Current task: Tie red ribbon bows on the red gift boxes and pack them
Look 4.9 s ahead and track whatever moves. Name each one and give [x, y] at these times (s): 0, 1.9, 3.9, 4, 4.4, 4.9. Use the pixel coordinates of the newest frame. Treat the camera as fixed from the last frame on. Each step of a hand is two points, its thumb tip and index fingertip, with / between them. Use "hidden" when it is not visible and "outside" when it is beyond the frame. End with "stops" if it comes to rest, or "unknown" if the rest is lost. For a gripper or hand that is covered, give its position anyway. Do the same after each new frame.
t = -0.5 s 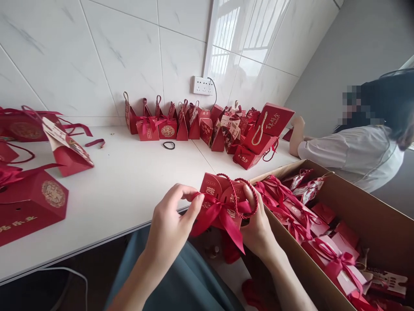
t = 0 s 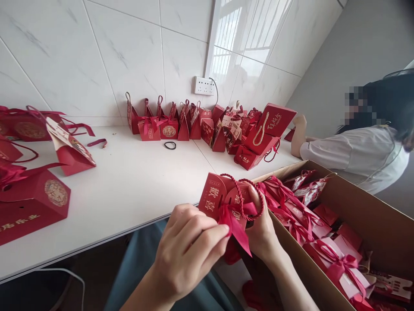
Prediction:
red gift box with bow and twisted cord handles: [223, 204] [335, 262] hidden hidden hidden hidden
red gift box with bow and round gold emblem: [34, 202] hidden [127, 188] [140, 183] [149, 170] [147, 170]
left hand: [216, 226]/[223, 227] [189, 196]/[186, 184] [124, 201]/[98, 171] [134, 194]/[123, 164] [123, 146]/[133, 154] [124, 161]/[120, 172]
right hand: [230, 214]/[251, 186] [350, 254]/[320, 241] [163, 198]/[158, 191] [164, 172]/[165, 174] [151, 141]/[163, 153] [161, 150]/[174, 160]

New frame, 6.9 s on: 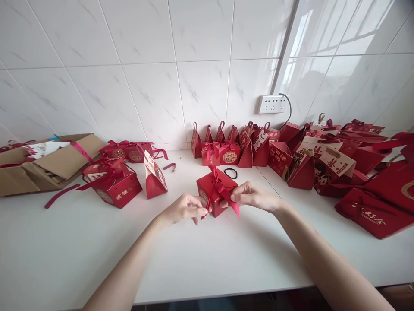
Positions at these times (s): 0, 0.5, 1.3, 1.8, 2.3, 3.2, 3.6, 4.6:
red gift box with bow and round gold emblem: [216, 192] [214, 196] [211, 204] [211, 207] [211, 204] [214, 194] [217, 191] [214, 212]
left hand: [209, 213]/[204, 222] [190, 180]/[188, 189] [195, 182]/[196, 179] [200, 190]/[203, 182] [194, 187]/[197, 194] [205, 202]/[219, 199] [211, 207]/[224, 204] [209, 199]/[211, 196]
right hand: [230, 199]/[233, 210] [229, 203]/[238, 214] [230, 205]/[245, 213] [222, 217]/[231, 226] [222, 199]/[235, 214] [215, 203]/[225, 216] [209, 213]/[222, 219] [228, 247]/[232, 252]

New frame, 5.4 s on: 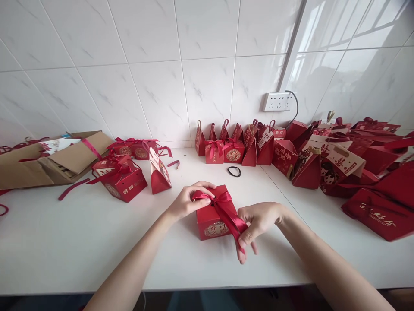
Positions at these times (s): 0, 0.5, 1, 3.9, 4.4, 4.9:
left hand: [210, 201]/[214, 200] [211, 197]/[211, 198] [212, 199]/[211, 200] [191, 197]/[192, 199] [168, 205]/[174, 202] [203, 198]/[208, 195]
right hand: [240, 251]/[239, 264] [241, 250]/[225, 258] [228, 228]/[236, 261] unknown

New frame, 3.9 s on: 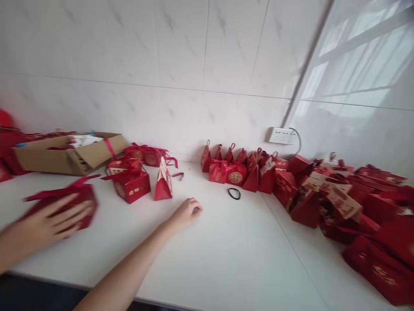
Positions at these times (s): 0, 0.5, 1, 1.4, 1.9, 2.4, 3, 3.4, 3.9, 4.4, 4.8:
red gift box with ribbon, cord handle and gold lettering: [65, 207] [65, 207] [65, 207] [65, 207] [134, 199] [187, 245] [210, 208] [213, 201] [214, 198] [216, 199] [215, 203]
left hand: [190, 209]/[191, 211] [167, 212]/[174, 210] [201, 212]/[207, 210] [194, 204]/[201, 203] [135, 187]/[118, 180] [175, 244]/[186, 198] [203, 190]/[209, 191] [207, 200]/[206, 181] [210, 197]/[206, 181] [212, 203]/[205, 182] [206, 194]/[202, 196]

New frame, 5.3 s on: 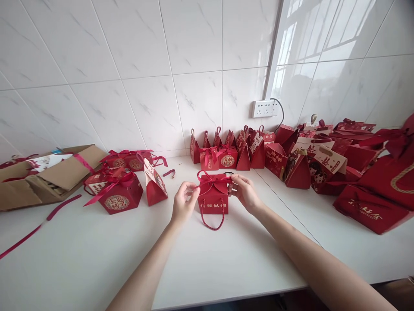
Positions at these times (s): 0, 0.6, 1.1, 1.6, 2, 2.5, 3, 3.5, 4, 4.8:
red gift box with ribbon, cord handle and gold lettering: [213, 194] [212, 196] [212, 196] [222, 192] [222, 193] [223, 193] [218, 194] [217, 193] [215, 192] [201, 217]
left hand: [199, 188]/[196, 189] [196, 185]/[192, 197] [195, 185]/[194, 194] [177, 180]/[179, 190] [172, 181]/[174, 190] [168, 181]/[169, 190] [163, 181]/[163, 190] [151, 177]/[151, 184] [200, 119]/[202, 129] [154, 153]/[158, 162]
right hand: [230, 175]/[231, 182] [222, 184]/[229, 190] [225, 177]/[230, 186] [240, 166]/[241, 179] [247, 164]/[246, 177] [257, 163]/[255, 174] [267, 162]/[264, 173] [276, 151]/[272, 164] [220, 104]/[223, 120] [256, 158]/[268, 178]

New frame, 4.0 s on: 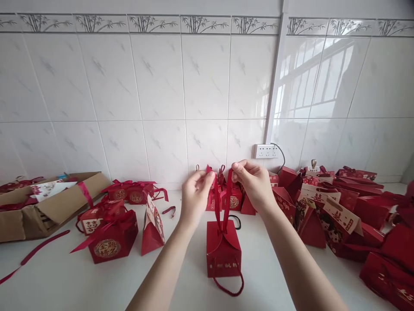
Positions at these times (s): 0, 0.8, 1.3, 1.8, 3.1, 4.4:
red gift box with ribbon, cord handle and gold lettering: [223, 249] [188, 289] outside outside outside outside
left hand: [213, 172]/[214, 179] [167, 203]/[169, 211] outside outside outside outside
right hand: [233, 162]/[234, 173] [279, 246]/[289, 260] outside outside outside outside

